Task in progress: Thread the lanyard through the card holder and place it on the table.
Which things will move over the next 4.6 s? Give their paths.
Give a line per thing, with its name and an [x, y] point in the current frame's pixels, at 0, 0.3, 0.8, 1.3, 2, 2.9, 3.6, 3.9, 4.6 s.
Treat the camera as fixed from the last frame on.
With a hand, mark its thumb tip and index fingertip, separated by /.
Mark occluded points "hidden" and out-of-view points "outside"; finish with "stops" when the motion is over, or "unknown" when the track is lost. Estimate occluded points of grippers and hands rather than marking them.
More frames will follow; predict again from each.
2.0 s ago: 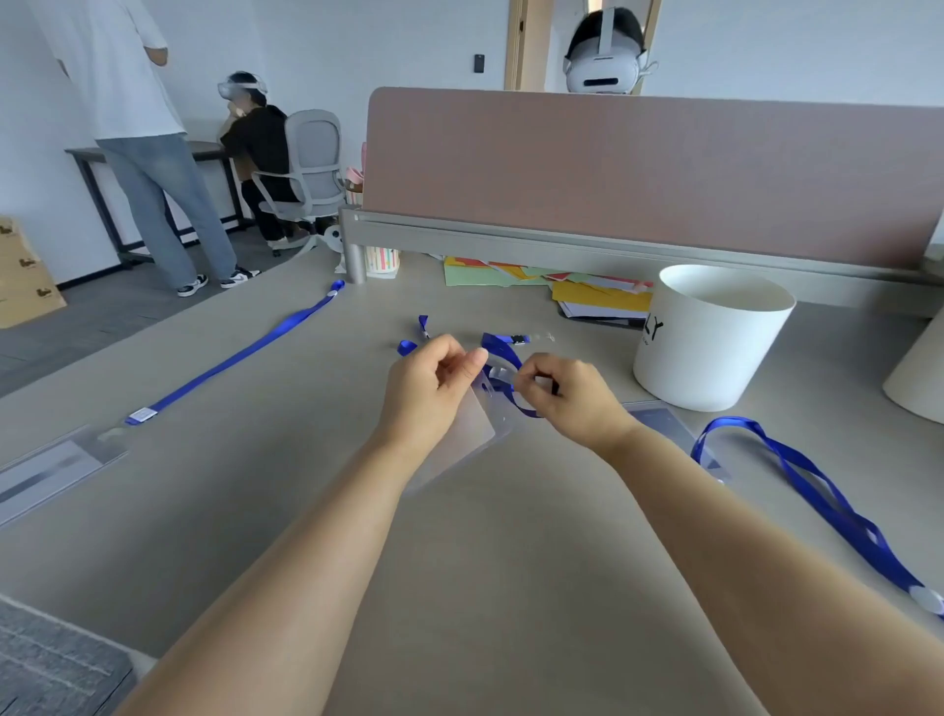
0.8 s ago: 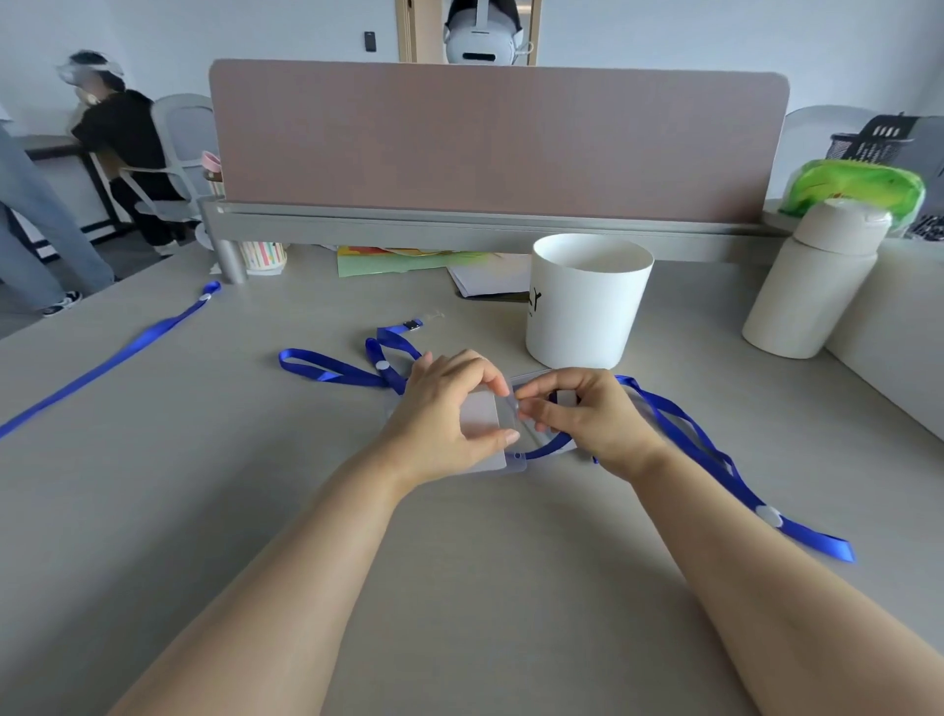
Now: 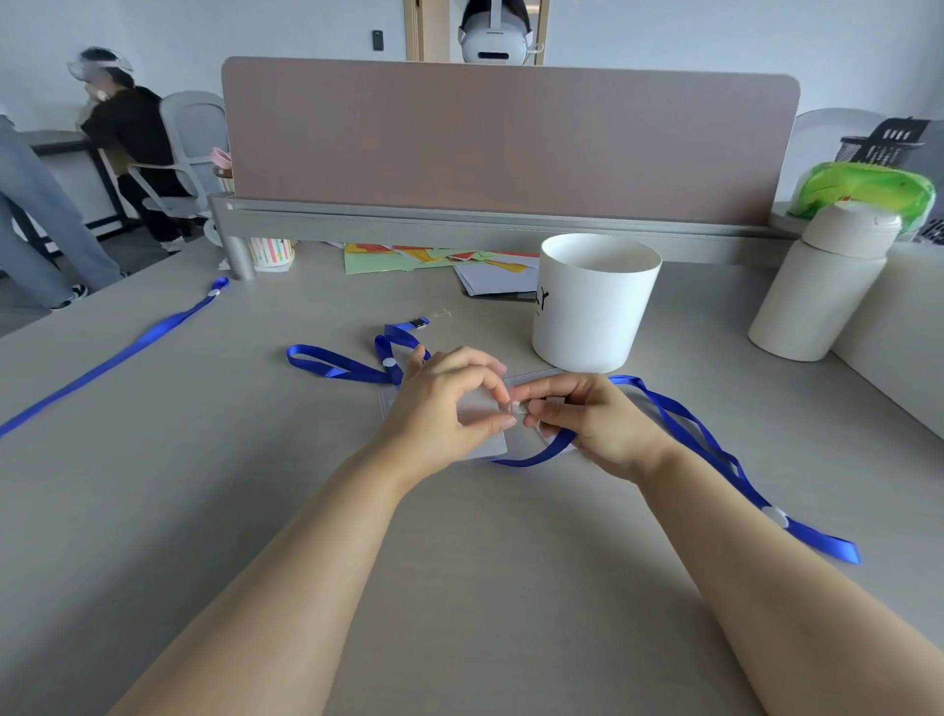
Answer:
clear card holder with white card: [472, 425] [476, 433] [472, 411] hidden hidden [471, 405] [462, 401] [462, 401] [301, 452]
blue lanyard: [543, 455] [548, 450] [543, 448] [531, 450] [528, 449] [527, 451] [519, 444] [519, 446] [469, 425]
left hand: [515, 416]/[501, 403] [513, 409]/[509, 403] [510, 400]/[477, 369] [507, 404]/[488, 403] [506, 385]/[495, 397] [505, 396]/[499, 411] [499, 391]/[495, 403] [503, 389]/[497, 397] [422, 356]/[394, 325]
right hand: [527, 408]/[503, 393] [528, 411]/[524, 382] [526, 406]/[522, 382] [516, 411]/[518, 382] [510, 405]/[518, 380] [512, 403]/[513, 380] [510, 387]/[503, 395] [513, 383]/[505, 395] [438, 317]/[464, 349]

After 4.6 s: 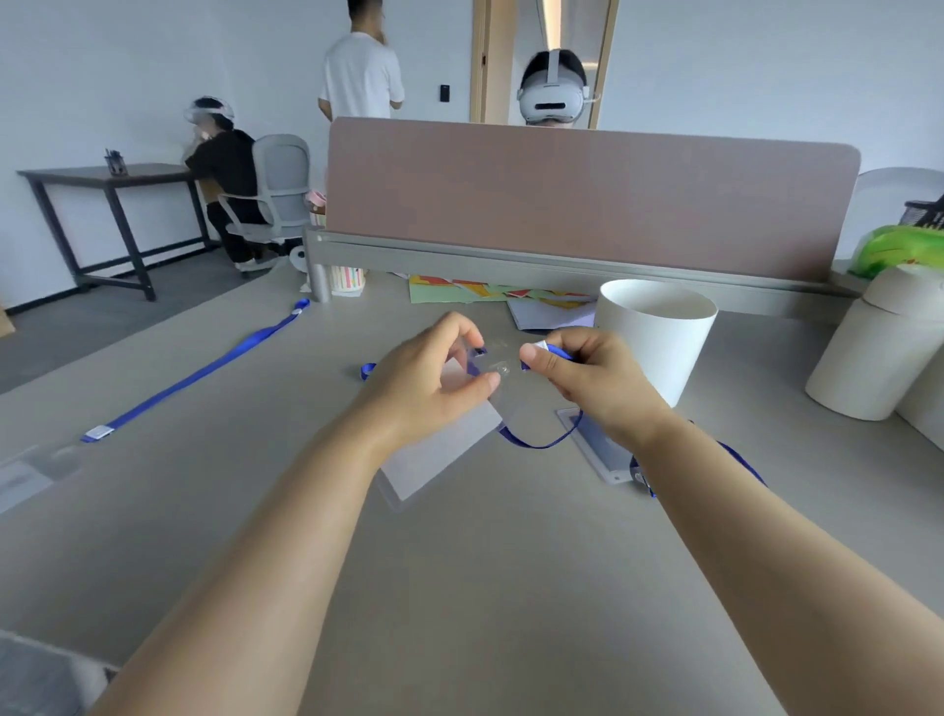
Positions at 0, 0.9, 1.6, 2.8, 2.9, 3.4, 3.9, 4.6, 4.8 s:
clear card holder with white card: [440, 438] [17, 517] [18, 519] outside stops
blue lanyard: [538, 444] [231, 356] [210, 362] [271, 324] [275, 323] [288, 328] [296, 344] [288, 350] [281, 352]
left hand: [504, 379]/[480, 350] [100, 507]/[96, 426] [122, 474]/[115, 441] [259, 357]/[249, 363] [250, 362]/[244, 374] [270, 353]/[259, 340] [278, 348]/[271, 347] [259, 355]/[263, 353] [253, 352]/[253, 353]
right hand: [518, 347]/[539, 376] [174, 336]/[172, 339] [192, 356]/[187, 357] [274, 330]/[270, 325] [282, 328]/[278, 323] [302, 327]/[295, 328] [326, 333]/[324, 328] [328, 324]/[315, 335] [313, 323]/[317, 318]

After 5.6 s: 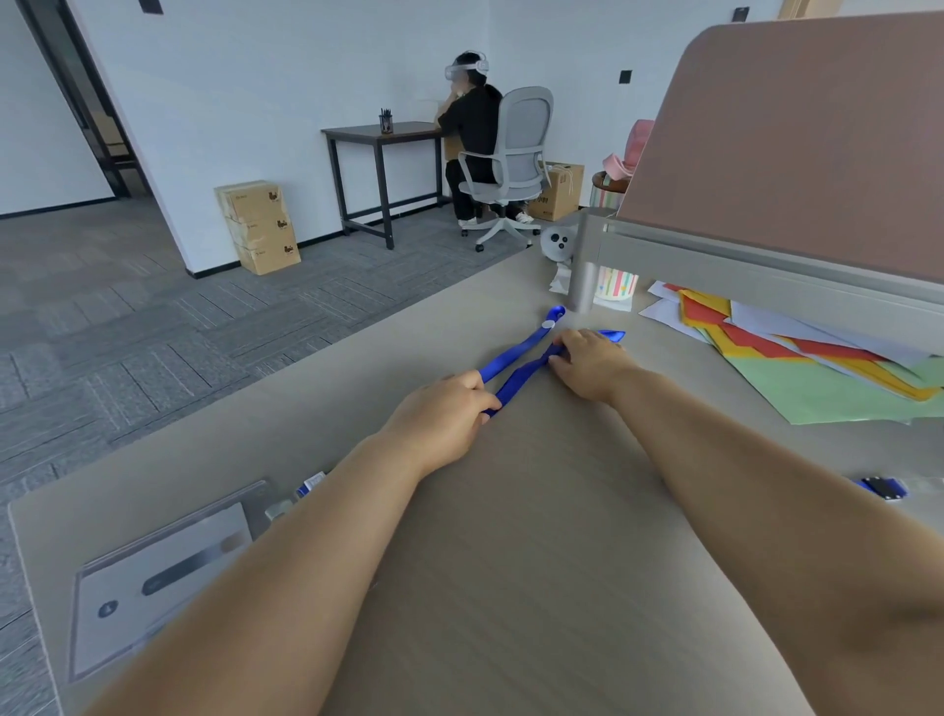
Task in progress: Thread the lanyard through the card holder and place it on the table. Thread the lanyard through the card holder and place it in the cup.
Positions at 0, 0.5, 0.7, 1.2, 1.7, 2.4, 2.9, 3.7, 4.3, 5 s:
left hand: [486, 408]/[501, 398] [482, 405]/[497, 396] [476, 403]/[497, 395] [470, 403]/[498, 391] [508, 400]/[508, 405] [420, 494]/[431, 495] [254, 695]/[285, 626] outside outside outside
right hand: [553, 355]/[555, 350] [596, 345]/[573, 340] [610, 342]/[585, 327] [601, 348]/[584, 339] [616, 372]/[594, 375] [554, 492]/[526, 492] [490, 620]/[466, 610] outside outside outside

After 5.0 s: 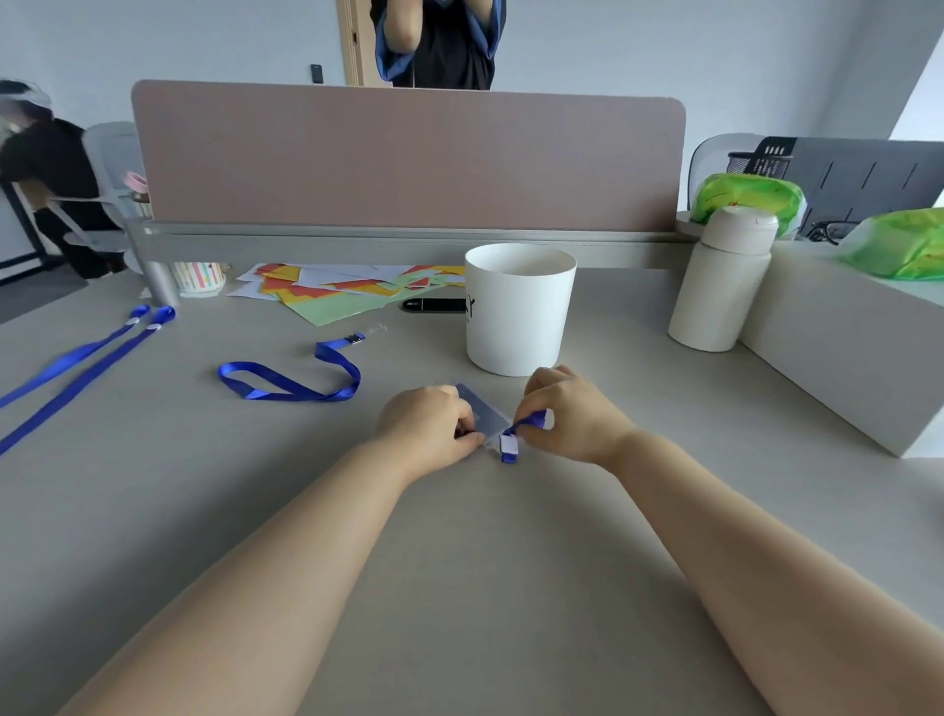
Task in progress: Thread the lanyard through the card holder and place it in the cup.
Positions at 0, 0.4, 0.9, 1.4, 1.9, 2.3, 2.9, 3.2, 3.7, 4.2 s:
clear card holder with dark blue card: [478, 413] [468, 406] [472, 406] [477, 406] [482, 406] [482, 409] [483, 413] [496, 384] [501, 379] [499, 375]
blue lanyard: [528, 425] [655, 447] [586, 432] [690, 452] [697, 453] [702, 453] [709, 454] [710, 454] [701, 455] [697, 454]
left hand: [483, 423]/[471, 424] [507, 422]/[501, 392] [496, 380]/[494, 385] [497, 385]/[485, 400] [503, 401]/[503, 399] [502, 394]/[502, 382] [508, 379]/[496, 380] [518, 386]/[515, 377] [508, 377]/[507, 395] [498, 381]/[505, 395]
right hand: [519, 428]/[509, 426] [549, 387]/[536, 400] [573, 365]/[564, 381] [521, 392]/[516, 405] [520, 404]/[517, 408] [515, 405]/[510, 405] [525, 391]/[525, 400] [525, 392]/[521, 398] stops

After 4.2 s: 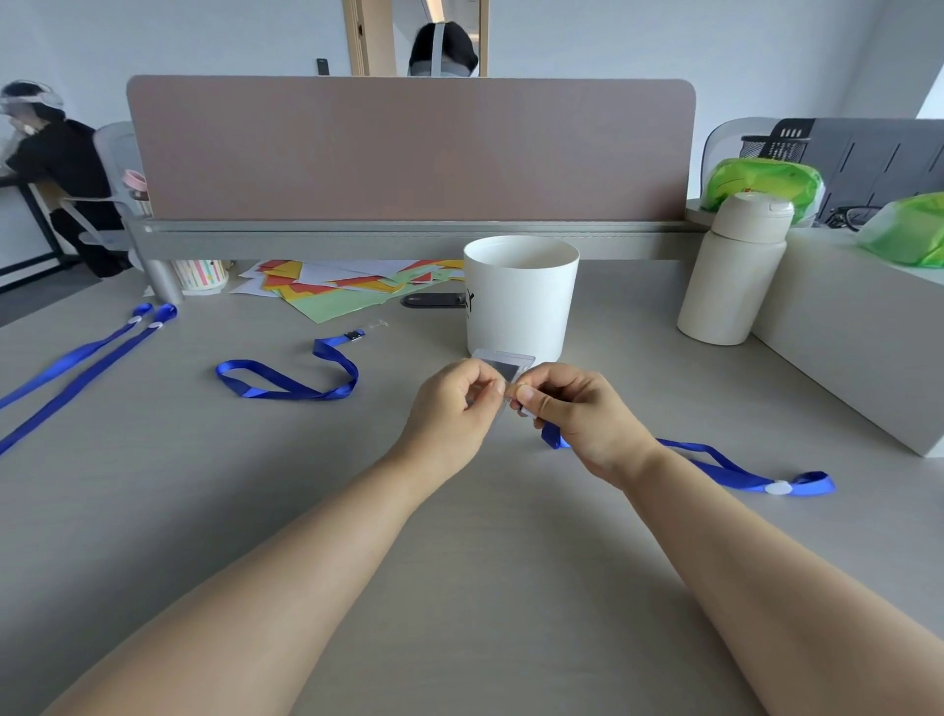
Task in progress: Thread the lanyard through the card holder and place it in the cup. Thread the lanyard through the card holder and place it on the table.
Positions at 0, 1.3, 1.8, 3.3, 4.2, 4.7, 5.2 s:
clear card holder with dark blue card: [497, 371] [475, 405] [428, 450] [443, 370] [410, 322] [434, 305] [368, 353]
blue lanyard: [701, 455] [684, 455] [726, 460] [483, 328] [500, 217] [537, 215] [545, 256]
left hand: [494, 377]/[501, 392] [489, 363]/[491, 336] [478, 352]/[464, 390] [437, 279]/[454, 260] [407, 236]/[391, 285] [402, 247]/[425, 261] [350, 291]/[371, 305]
right hand: [515, 390]/[512, 400] [520, 372]/[518, 389] [538, 361]/[526, 353] [476, 407]/[490, 400] [537, 218]/[522, 203] [524, 243]/[507, 251] [416, 308]/[407, 311]

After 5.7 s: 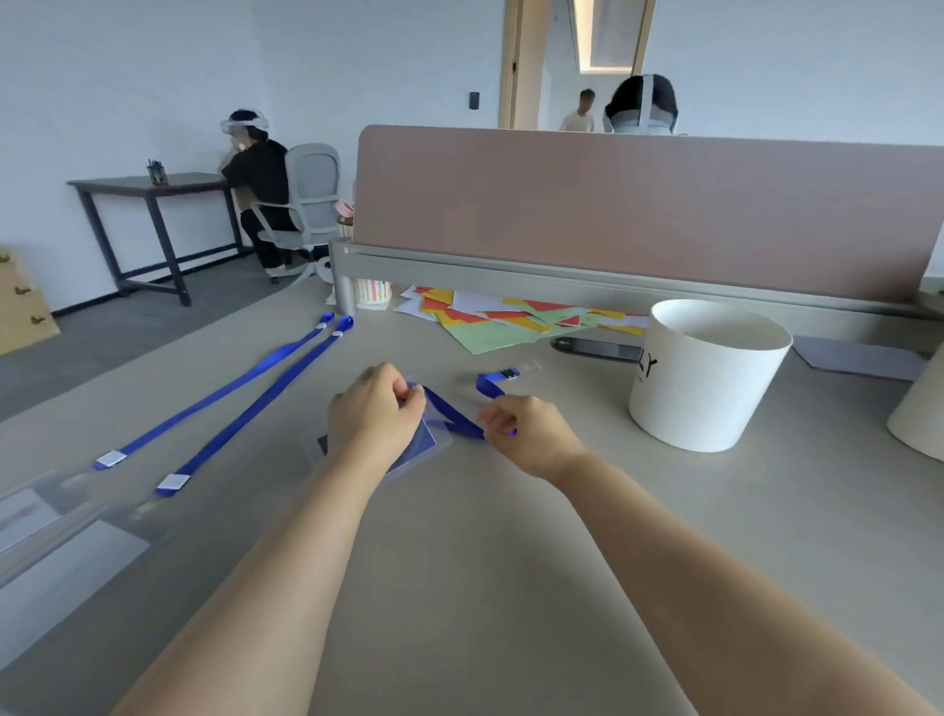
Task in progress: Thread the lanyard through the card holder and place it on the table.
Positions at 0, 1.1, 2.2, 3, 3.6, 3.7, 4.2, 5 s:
clear card holder with dark blue card: [401, 443] [404, 455] [478, 458] [636, 470] [649, 480] [651, 481] [641, 489] [635, 498]
blue lanyard: [465, 425] [527, 556] [543, 575] [665, 605] [670, 624] [669, 630] [671, 631] [677, 625]
left hand: [411, 380]/[399, 394] [418, 396]/[403, 410] [496, 409]/[482, 413] [672, 454]/[664, 433] [706, 500]/[683, 452] [711, 501]/[686, 454] [689, 460]/[675, 458] [692, 460]/[642, 446]
right hand: [491, 429]/[477, 422] [513, 484]/[546, 476] [560, 480]/[563, 474] [710, 464]/[730, 455] [700, 473]/[714, 470] [696, 476]/[710, 473] [710, 463]/[704, 452] [697, 468]/[703, 447]

